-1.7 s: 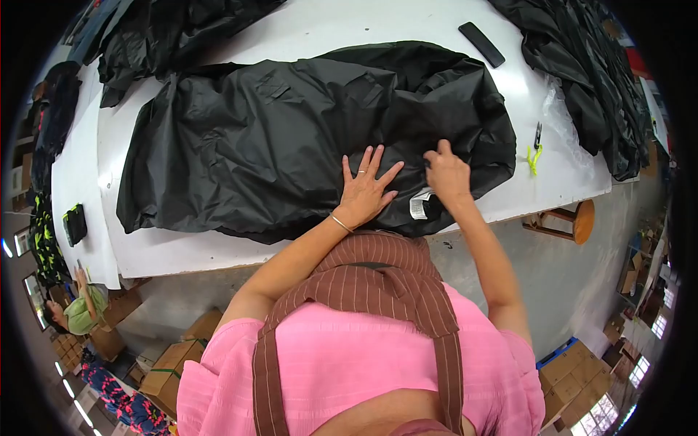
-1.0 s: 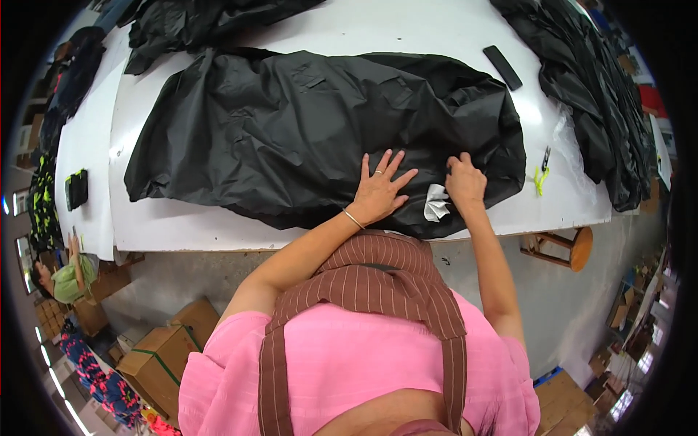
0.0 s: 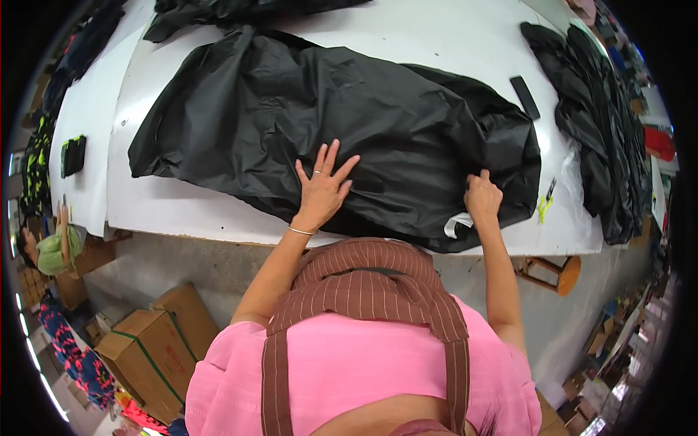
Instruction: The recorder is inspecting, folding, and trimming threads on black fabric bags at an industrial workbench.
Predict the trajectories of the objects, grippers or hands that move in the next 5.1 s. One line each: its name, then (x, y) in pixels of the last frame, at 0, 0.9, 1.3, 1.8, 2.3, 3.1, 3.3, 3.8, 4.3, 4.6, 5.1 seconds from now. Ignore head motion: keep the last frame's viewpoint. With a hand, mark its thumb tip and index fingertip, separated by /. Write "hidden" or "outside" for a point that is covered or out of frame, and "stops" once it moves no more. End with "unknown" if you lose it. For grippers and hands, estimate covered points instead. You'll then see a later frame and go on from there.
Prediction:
large black fabric bag: (338, 136) (314, 147) (327, 144) (336, 141) (339, 139) (347, 126) (349, 129) (342, 127) (328, 137) stops
small dark wiping cloth: (469, 183) (409, 154) (407, 190) (423, 200) (405, 179) (364, 186) (366, 180) (368, 180) (397, 184) (373, 182) (407, 195)
left hand: (347, 184)/(356, 158) (340, 211)/(346, 210) (362, 191)/(369, 205) (360, 184)/(359, 193) (374, 182)/(367, 171) (368, 184)/(352, 190) (362, 191)/(351, 191) (363, 187)/(357, 187) (369, 183)/(365, 183) (364, 187)/(361, 184) (365, 186)/(358, 194)
right hand: (470, 187)/(469, 185) (410, 146)/(399, 136) (398, 203)/(401, 175) (414, 193)/(413, 185) (396, 169)/(396, 164) (366, 191)/(368, 181) (360, 188)/(365, 174) (359, 191)/(368, 177) (391, 193)/(394, 178) (368, 188)/(370, 176) (395, 199)/(402, 189)

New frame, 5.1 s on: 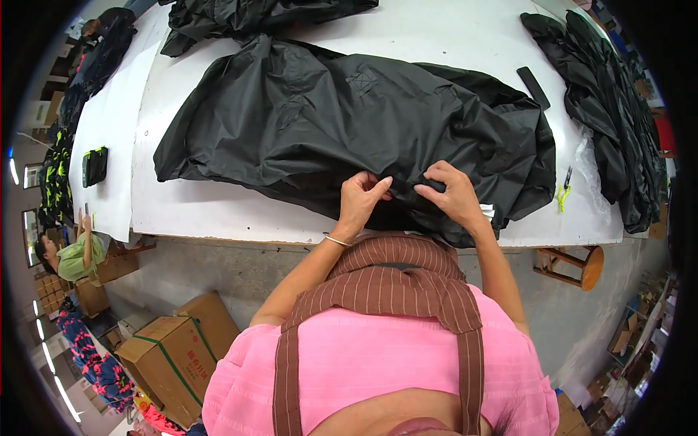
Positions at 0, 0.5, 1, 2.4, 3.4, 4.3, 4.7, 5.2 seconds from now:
large black fabric bag: (353, 133) (375, 126) (398, 132) (379, 136) stops
small dark wiping cloth: (430, 185) (417, 183) (409, 190) (394, 183) (430, 195) (431, 196) (420, 191) (430, 190)
left hand: (389, 179)/(382, 188) (386, 168)/(389, 173) (376, 179)/(384, 169) (380, 189)/(373, 187) (397, 197)/(391, 188) (401, 196)/(399, 194) (401, 198)/(399, 195) (402, 194)/(401, 189)
right hand: (418, 190)/(424, 180) (407, 187)/(416, 176) (398, 195)/(408, 184) (383, 186)/(391, 175) (420, 194)/(428, 187) (419, 196)/(427, 190) (409, 192)/(420, 186) (416, 188)/(422, 183)

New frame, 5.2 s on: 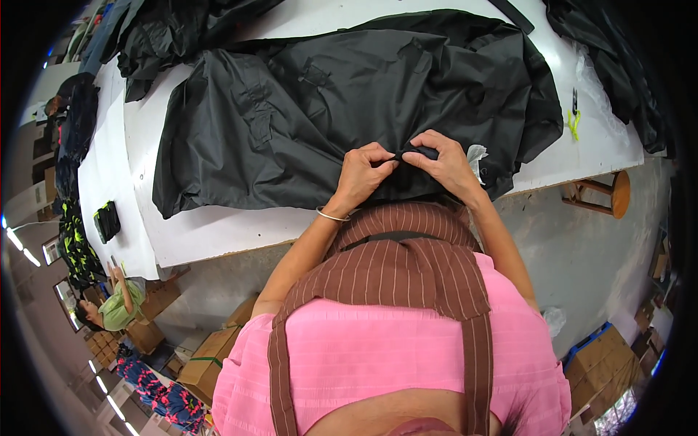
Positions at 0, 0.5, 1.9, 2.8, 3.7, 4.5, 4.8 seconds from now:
large black fabric bag: (356, 114) (355, 112) (373, 118) (345, 118) (322, 119) (312, 117) (303, 128)
small dark wiping cloth: (421, 154) (430, 154) (443, 161) (435, 158) (437, 139) (405, 150) (403, 152)
left hand: (394, 164)/(392, 159) (391, 163)/(395, 156) (394, 173)/(394, 150) (363, 159)/(360, 152) (362, 132)/(372, 135) (380, 141)/(385, 138) (381, 138)/(387, 135)
right hand: (405, 156)/(411, 147) (418, 154)/(425, 148) (425, 163)/(425, 154) (417, 154)/(421, 148) (413, 135)/(422, 133) (393, 151)/(393, 142) (390, 154)/(389, 143)

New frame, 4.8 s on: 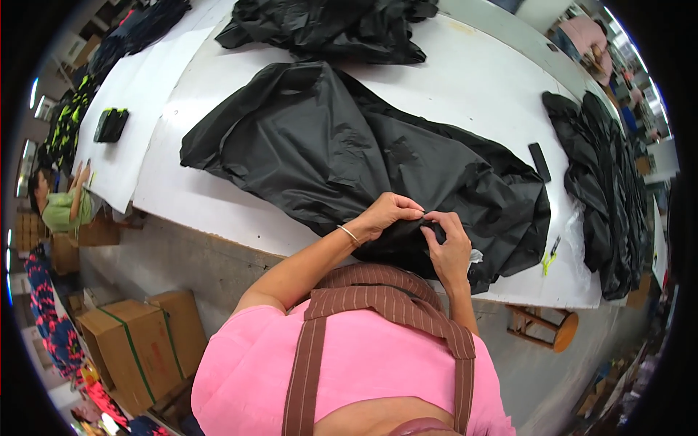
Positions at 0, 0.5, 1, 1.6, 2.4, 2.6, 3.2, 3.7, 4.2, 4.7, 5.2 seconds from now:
large black fabric bag: (369, 174) (374, 174) (380, 177) (413, 164) (385, 193) (384, 191) (380, 188) (380, 187) (388, 187) stops
small dark wiping cloth: (435, 231) (492, 287) (481, 283) (547, 209) (490, 218) (475, 210) (429, 194) (430, 196) (448, 197) (459, 209) (463, 198)
left hand: (418, 215)/(421, 215) (304, 165)/(311, 166) (276, 167)/(279, 169) (354, 77)/(345, 53) (412, 190)/(414, 176) (412, 194)/(412, 185) (412, 185)/(410, 182) (413, 186)/(413, 185) (418, 185)/(415, 181) (413, 191)/(412, 181) (425, 182)/(421, 192)
right hand: (424, 229)/(428, 220) (495, 273)/(492, 271) (495, 270)/(489, 273) (562, 196)/(552, 190) (485, 220)/(491, 201) (468, 205)/(473, 189) (425, 197)/(427, 188) (431, 197)/(432, 187) (438, 197)/(443, 189) (451, 199)/(451, 195) (450, 197)/(455, 189)

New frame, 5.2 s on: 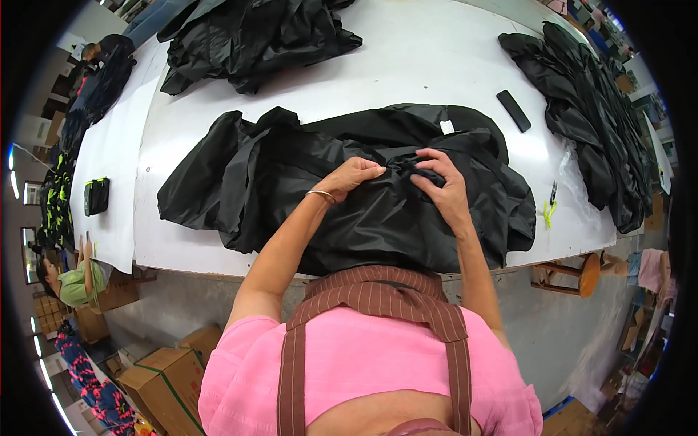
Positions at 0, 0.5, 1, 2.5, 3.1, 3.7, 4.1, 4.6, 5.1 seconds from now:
large black fabric bag: (347, 187) (342, 188) (338, 195) (345, 189) (342, 190) (344, 189) (332, 196) (333, 193) (339, 191)
small dark wiping cloth: (425, 175) (399, 179) (419, 161) (438, 183) (444, 194) (431, 202) (425, 201) (438, 194) (430, 188)
left hand: (384, 169)/(384, 180) (382, 174)/(384, 184) (358, 185)/(355, 181) (389, 190)/(395, 186) (395, 200)/(387, 199) (396, 210)/(391, 209) stops
right hand: (411, 179)/(415, 169) (398, 179)/(401, 171) (407, 159)/(412, 155) (425, 187)/(429, 181) (427, 189)/(430, 189) (412, 200)/(422, 205) (407, 199)/(414, 197) (422, 188)/(424, 187) (425, 191)/(428, 178)

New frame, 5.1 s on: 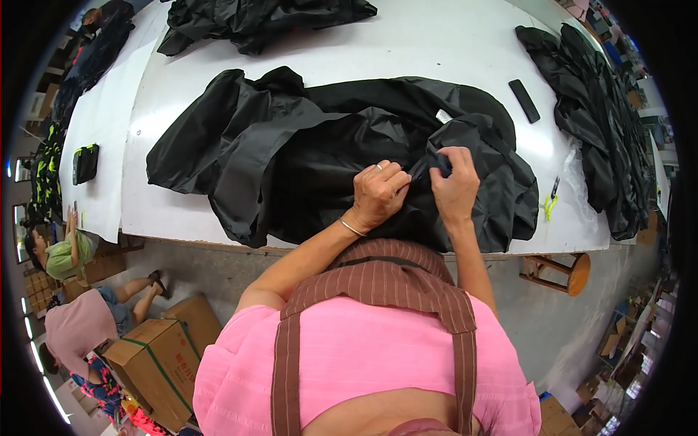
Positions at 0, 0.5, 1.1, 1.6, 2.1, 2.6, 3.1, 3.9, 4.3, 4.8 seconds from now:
large black fabric bag: (345, 158) (341, 159) (347, 159) (322, 109) (316, 128) (302, 145) (287, 144) (257, 155) (271, 151) (277, 147)
small dark wiping cloth: (441, 165) (469, 168) (459, 222) (436, 183) (402, 132) (350, 122) (314, 169) (224, 148) (223, 162) (228, 169)
left hand: (404, 181)/(401, 182) (380, 173)/(376, 167) (217, 169)/(224, 186) unknown
right hand: (435, 167)/(440, 154) (463, 174)/(471, 154) (452, 220)/(458, 213) unknown

